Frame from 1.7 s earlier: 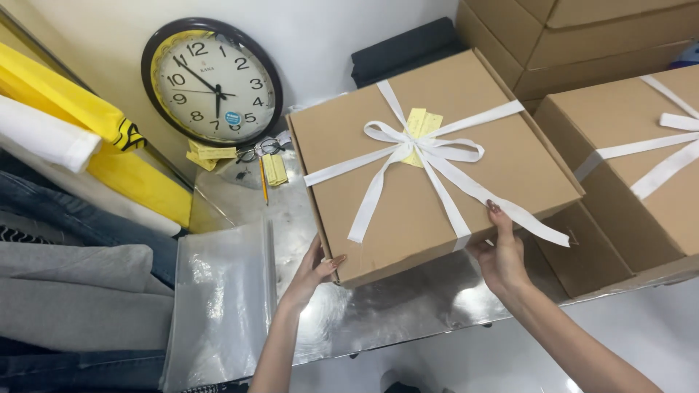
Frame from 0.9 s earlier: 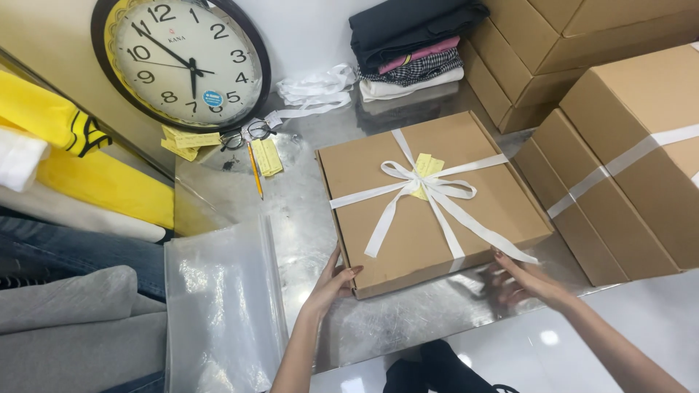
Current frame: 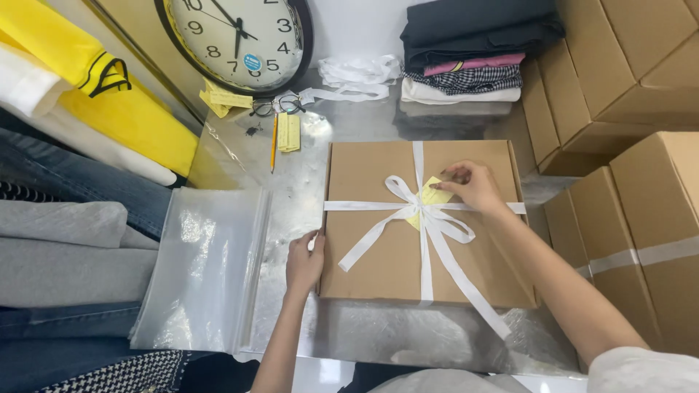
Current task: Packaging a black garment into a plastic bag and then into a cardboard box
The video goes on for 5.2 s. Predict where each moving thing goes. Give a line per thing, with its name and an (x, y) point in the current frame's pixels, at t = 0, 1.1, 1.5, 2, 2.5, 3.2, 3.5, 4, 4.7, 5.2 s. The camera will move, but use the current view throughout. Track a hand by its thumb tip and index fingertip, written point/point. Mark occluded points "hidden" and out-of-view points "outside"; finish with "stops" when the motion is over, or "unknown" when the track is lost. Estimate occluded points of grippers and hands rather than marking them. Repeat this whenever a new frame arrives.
yellow paper note: (429, 202) (398, 163) (301, 152) (286, 132) stops
left hand: (321, 237)/(317, 233) (373, 185)/(374, 181) (292, 178)/(296, 178) (280, 149)/(284, 153) (282, 147)/(288, 152) (290, 162)/(289, 163) (326, 201)/(321, 190) (334, 218)/(328, 213) stops
right hand: (437, 188)/(444, 172) (403, 146)/(409, 132) (338, 143)/(338, 135) (336, 154)/(342, 145) (336, 154)/(342, 145) (338, 144)/(339, 130) (407, 145)/(398, 141) (503, 227)/(515, 225) (510, 225)/(508, 237) (479, 241)/(481, 227)

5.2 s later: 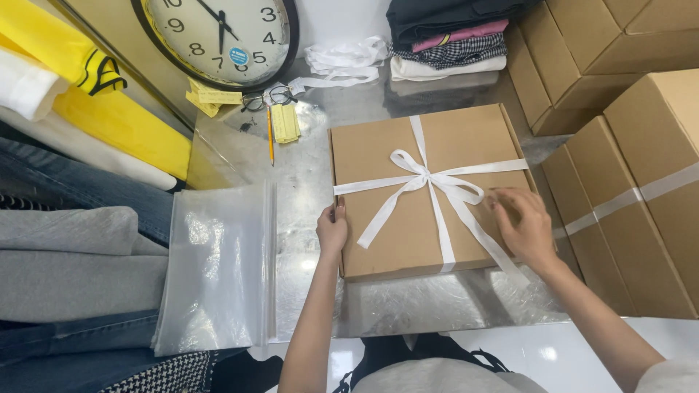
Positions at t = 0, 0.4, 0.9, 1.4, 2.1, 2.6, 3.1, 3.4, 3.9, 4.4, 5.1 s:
flat brown cardboard box: (433, 191) (434, 189) (434, 190) (415, 199) (387, 203) stops
long white ribbon: (427, 176) (428, 178) (437, 175) (422, 183) (389, 191) (399, 187) (395, 189) (395, 189) (396, 188) (407, 183) (397, 190)
left hand: (343, 200)/(337, 204) (346, 201)/(339, 202) (337, 200)/(335, 201) (313, 209)/(324, 217) (289, 223)/(296, 223) (286, 221)/(294, 224) stops
right hand: (494, 206)/(494, 192) (457, 223)/(475, 211) (483, 207)/(483, 210) (670, 153)/(678, 155) (380, 196)/(369, 183) (454, 138)/(452, 129) (616, 130)/(644, 90) (422, 165)/(416, 158) (380, 160)/(382, 166) (525, 58)/(500, 53) (457, 168)/(451, 165)

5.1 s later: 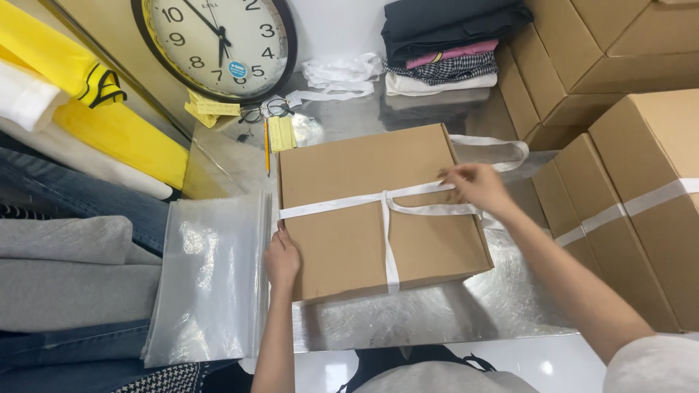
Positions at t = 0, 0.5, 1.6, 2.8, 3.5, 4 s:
long white ribbon: (389, 196) (396, 194) (475, 182) (492, 172) (454, 184) (439, 183)
left hand: (280, 230)/(286, 234) (279, 230)/(286, 235) (277, 252)/(283, 246) (284, 214)/(298, 213) (287, 223)/(289, 220) (295, 225)/(297, 229)
right hand: (446, 176)/(441, 173) (396, 173)/(396, 181) (515, 211)/(511, 239) (525, 220)/(507, 216) (455, 172)/(458, 179) (300, 213)/(289, 191)

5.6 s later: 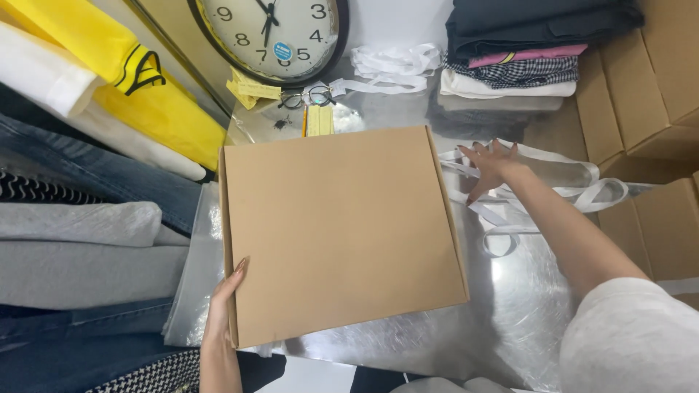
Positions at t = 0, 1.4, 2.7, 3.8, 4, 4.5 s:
flat brown cardboard box: (341, 235) (380, 219) (417, 221) stops
long white ribbon: (513, 194) (546, 172) (468, 120) (534, 71) (499, 72) (472, 94)
left hand: (241, 271)/(247, 258) (290, 239)/(298, 226) (436, 191)/(436, 174) (435, 155)/(413, 105) (488, 118)/(476, 44) (514, 83)/(499, 117)
right hand: (466, 207)/(459, 146) (575, 125)/(556, 126) (478, 133)/(475, 132) (514, 12)/(523, 30) outside/(511, 2) outside

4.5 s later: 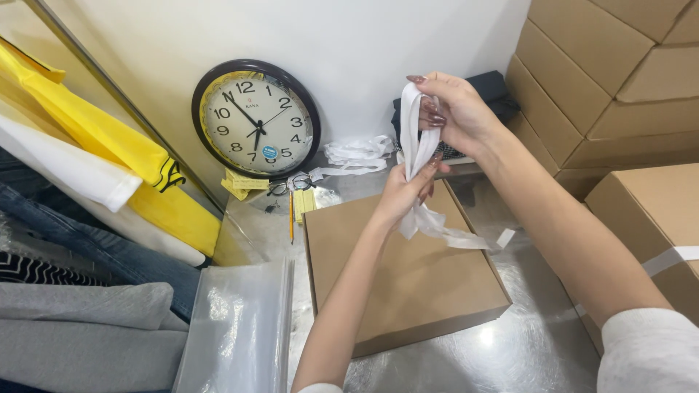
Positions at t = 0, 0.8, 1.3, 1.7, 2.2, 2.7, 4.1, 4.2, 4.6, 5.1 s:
long white ribbon: (421, 164) (341, 199) (367, 189) (394, 195) (371, 197) (388, 200) (376, 192) (375, 193) (382, 185) (379, 210)
left hand: (444, 154)/(442, 177) (322, 139)/(336, 147) (375, 165)/(383, 182) (420, 198)/(413, 202) (383, 192)/(381, 195) (369, 219)/(372, 217) (380, 216)/(372, 242) (383, 218)/(379, 235) (402, 202)/(391, 230) (398, 205)/(399, 226)
right hand: (414, 82)/(419, 91) (415, 271)/(403, 275) (420, 207)/(420, 211) (389, 177)/(393, 182) (418, 179)/(408, 162) (379, 237)/(380, 222) (396, 171)/(390, 178) (396, 164)/(394, 172) (399, 152)/(391, 151) (405, 172)/(401, 179)

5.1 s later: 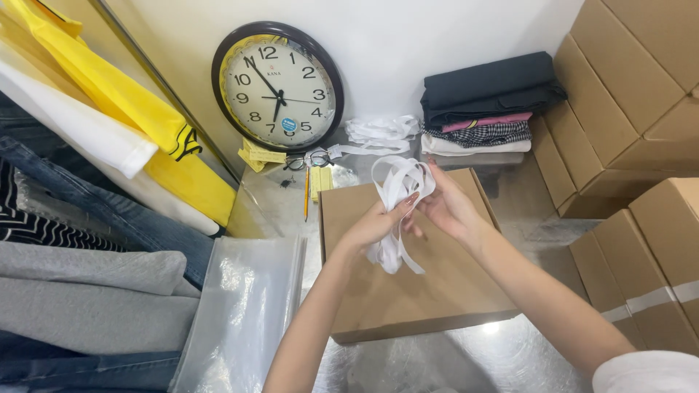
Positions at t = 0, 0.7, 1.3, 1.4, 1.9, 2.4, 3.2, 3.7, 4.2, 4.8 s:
flat brown cardboard box: (415, 257) (415, 257) (415, 257) (415, 257) (415, 257) (415, 257) (410, 247) (415, 249) (462, 241) (482, 232)
long white ribbon: (399, 202) (384, 209) (373, 147) (375, 144) (378, 136) stops
left hand: (420, 199)/(418, 220) (400, 206)/(397, 221) (364, 148)/(369, 150) (363, 145)/(369, 146) (342, 146)/(365, 138) (317, 148)/(333, 147) (329, 269)/(319, 251) (337, 307)/(326, 292) (355, 263)/(349, 238) (358, 235)/(363, 217)
right hand: (430, 162)/(424, 169) (393, 178)/(382, 179) (399, 134)/(400, 138) (402, 132)/(402, 136) (416, 122)/(408, 138) (414, 130)/(410, 143) (488, 262)/(499, 235) (521, 281)/(513, 281) (557, 317)/(614, 251) (596, 297)/(631, 224)

